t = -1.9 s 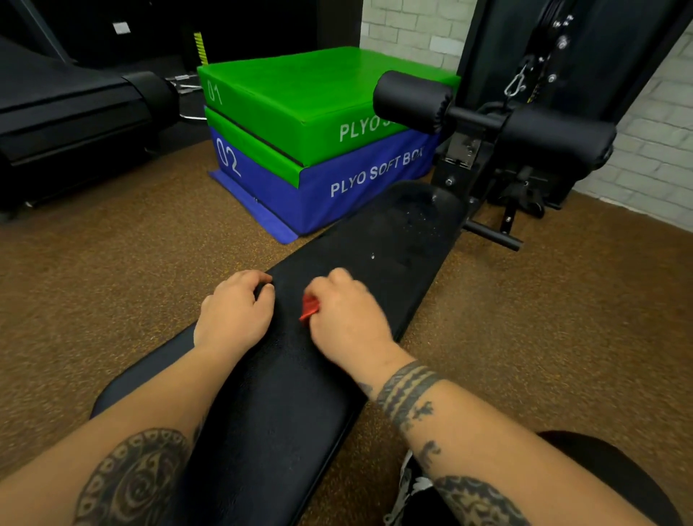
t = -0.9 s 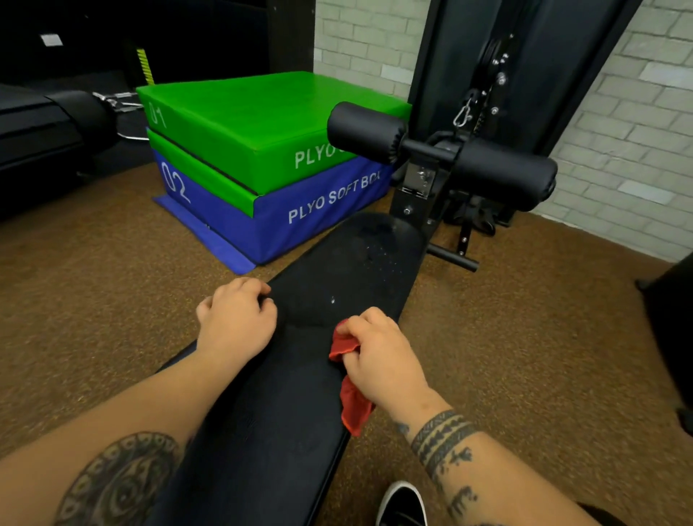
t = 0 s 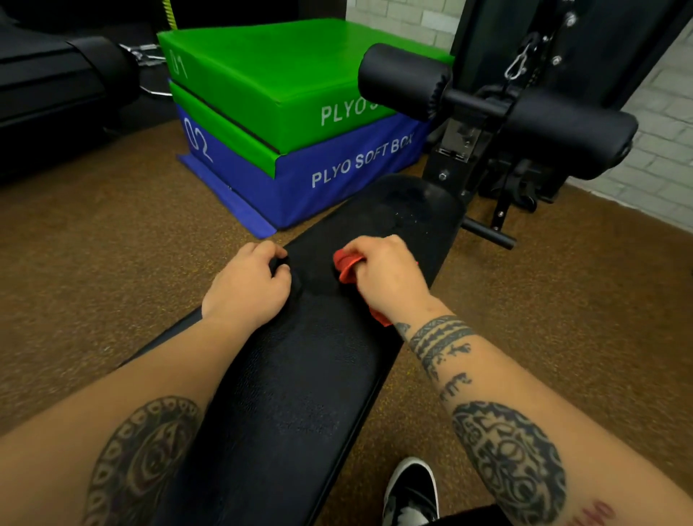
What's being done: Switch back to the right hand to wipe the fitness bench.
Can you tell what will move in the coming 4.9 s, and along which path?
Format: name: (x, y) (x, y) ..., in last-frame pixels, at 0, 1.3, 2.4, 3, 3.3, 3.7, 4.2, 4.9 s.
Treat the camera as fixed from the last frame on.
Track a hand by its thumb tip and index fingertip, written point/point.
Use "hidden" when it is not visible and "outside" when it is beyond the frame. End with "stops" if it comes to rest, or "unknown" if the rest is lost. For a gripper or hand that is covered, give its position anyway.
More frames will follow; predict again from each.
red towel: (350, 269) (375, 312) (310, 271) (256, 308) (305, 287) (325, 242) (247, 275) (334, 277)
left hand: (285, 264)/(285, 253) (285, 263)/(284, 250) (261, 250)/(260, 228) (242, 259)/(244, 254) (253, 256)/(264, 264) (260, 265)/(267, 257) (208, 220)/(197, 213) (231, 237)/(253, 246)
right hand: (362, 261)/(341, 248) (360, 251)/(368, 257) (305, 267)/(308, 263) (253, 317)/(252, 307) (286, 259)/(288, 254) (320, 202)/(325, 201) (241, 272)/(241, 273) (334, 235)/(333, 235)

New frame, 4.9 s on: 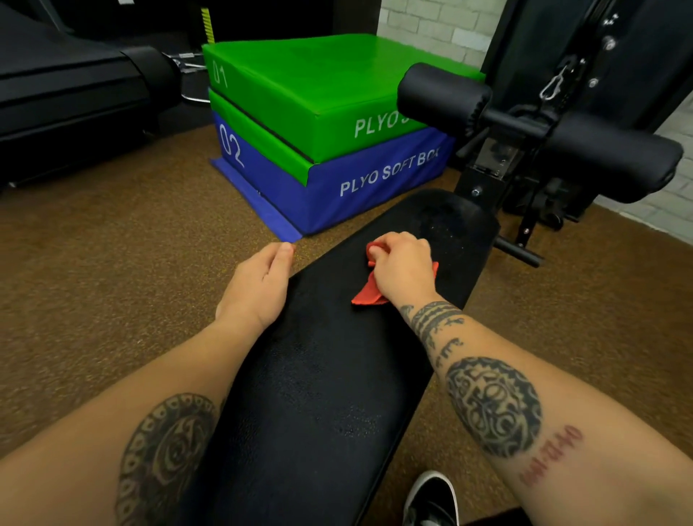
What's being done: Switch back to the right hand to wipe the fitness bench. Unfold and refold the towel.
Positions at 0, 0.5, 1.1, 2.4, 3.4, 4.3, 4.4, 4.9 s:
red towel: (371, 286) (314, 351) (447, 437) (538, 314) (521, 310) (479, 295) (480, 295) (514, 265)
left hand: (283, 243)/(300, 253) (286, 246)/(297, 245) (363, 315)/(369, 301) (566, 279)/(555, 247) (493, 310)/(487, 296) (452, 268)/(459, 249) (461, 253)/(452, 253) (495, 213)/(511, 233)
right hand: (374, 246)/(372, 246) (304, 341)/(296, 337) (401, 402)/(391, 402) (579, 215)/(567, 220) (582, 241)/(558, 243) (541, 300)/(543, 280) (541, 281)/(547, 288) (554, 207)/(528, 225)

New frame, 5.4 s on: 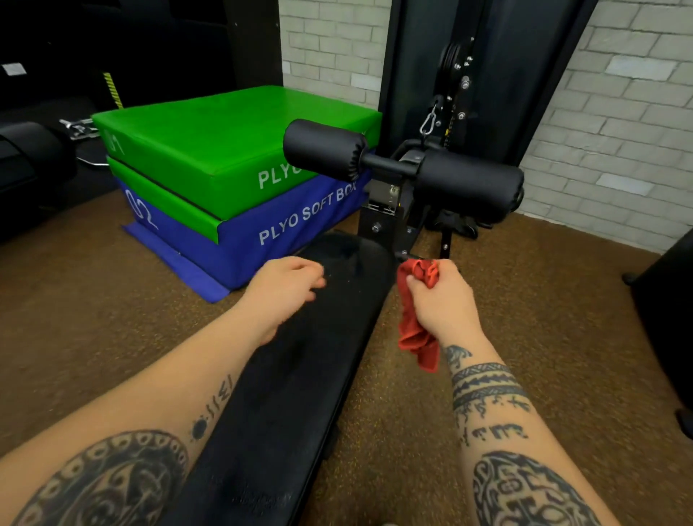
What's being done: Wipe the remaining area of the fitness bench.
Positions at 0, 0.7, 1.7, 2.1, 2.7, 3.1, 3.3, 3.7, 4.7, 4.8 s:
red towel: (415, 311) (365, 325) (379, 304) (357, 320) (388, 284) (370, 276) (392, 255) (384, 245) (337, 225) (331, 221)
left hand: (320, 264)/(329, 270) (272, 318)/(272, 305) (270, 314)/(272, 305) (300, 282)/(292, 271) (305, 292)/(299, 279) stops
right hand: (411, 273)/(420, 268) (360, 325)/(346, 325) (366, 295)/(373, 282) (347, 325)/(348, 307) (382, 279)/(391, 273) (363, 274)/(368, 265) (386, 248)/(392, 245) (378, 241)/(386, 239) (331, 222)/(347, 223) (324, 218)/(340, 217)

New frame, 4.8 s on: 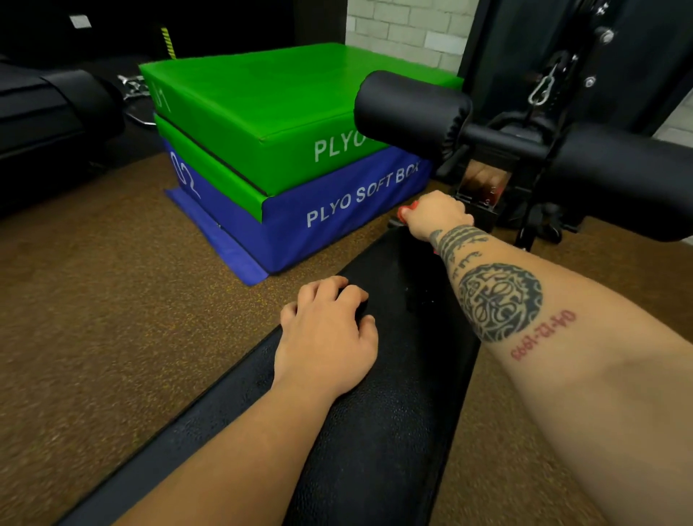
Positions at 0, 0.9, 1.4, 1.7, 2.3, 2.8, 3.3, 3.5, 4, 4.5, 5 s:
red towel: (406, 212) (436, 221) (480, 252) (438, 259) (483, 334) (426, 268) (541, 369) (455, 287) (412, 318) (433, 276) (422, 254)
left hand: (372, 312)/(367, 291) (349, 304)/(338, 264) (354, 309)/(355, 290) (358, 313)/(355, 291) (378, 348)/(365, 311) (372, 350)/(364, 309) (371, 352)/(364, 310) (371, 351)/(362, 306) (366, 356)/(346, 298) (362, 360)/(340, 310) (322, 347)/(318, 299)
right hand: (399, 207)/(418, 207) (436, 228)/(427, 215) (460, 234)/(452, 233) (442, 258)/(440, 251) (479, 318)/(477, 312) (427, 264)/(424, 261) (491, 347)/(476, 347) (450, 275)/(445, 270) (404, 323)/(393, 319) (431, 272)/(429, 267) (422, 251)/(423, 247)

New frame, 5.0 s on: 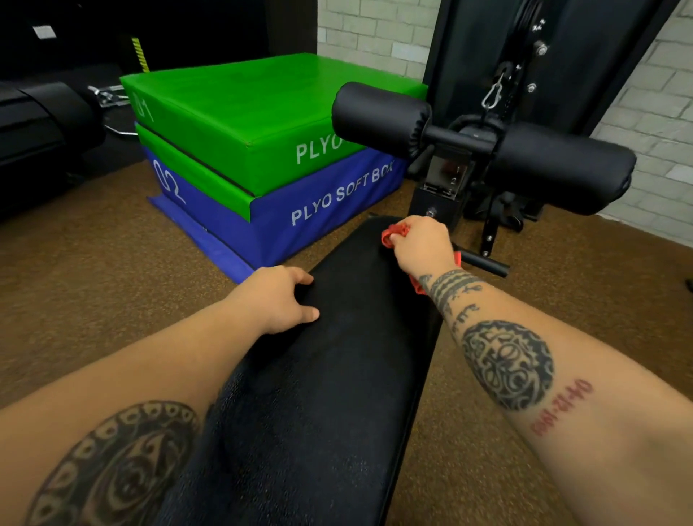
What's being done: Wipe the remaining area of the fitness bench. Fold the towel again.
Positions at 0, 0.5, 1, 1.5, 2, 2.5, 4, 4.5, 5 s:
red towel: (396, 235) (333, 251) (340, 311) (439, 409) (357, 349) (306, 469) (210, 440) (359, 310) (327, 313)
left hand: (317, 313)/(310, 276) (317, 312)/(310, 275) (330, 332)/(334, 297) (298, 356)/(305, 330) (269, 383)/(275, 356) (296, 500)/(307, 464) (181, 334)/(243, 341) (185, 319)/(214, 336) (164, 416)/(186, 401)
right hand: (396, 233)/(397, 230) (329, 252)/(323, 248) (334, 314)/(323, 307) (421, 388)/(404, 385) (342, 355)/(327, 344) (290, 468)/(279, 460) (243, 341)/(235, 375) (376, 269)/(374, 269) (289, 330)/(292, 299)

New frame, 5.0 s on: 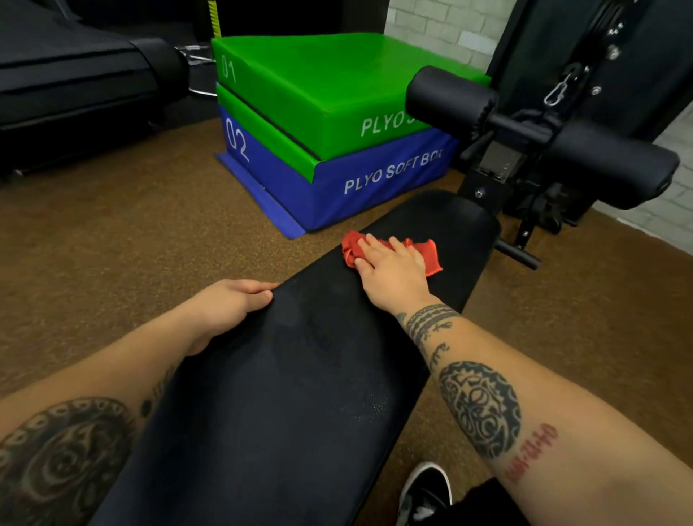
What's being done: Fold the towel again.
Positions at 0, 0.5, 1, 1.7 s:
red towel: (390, 252) (349, 312) (296, 420) (426, 286)
left hand: (271, 298)/(285, 292) (304, 330)/(318, 320) (278, 406)/(282, 410) (421, 240)/(420, 251)
right hand: (360, 259)/(361, 239) (293, 338)/(289, 316) (285, 421)/(290, 426) (471, 229)/(423, 240)

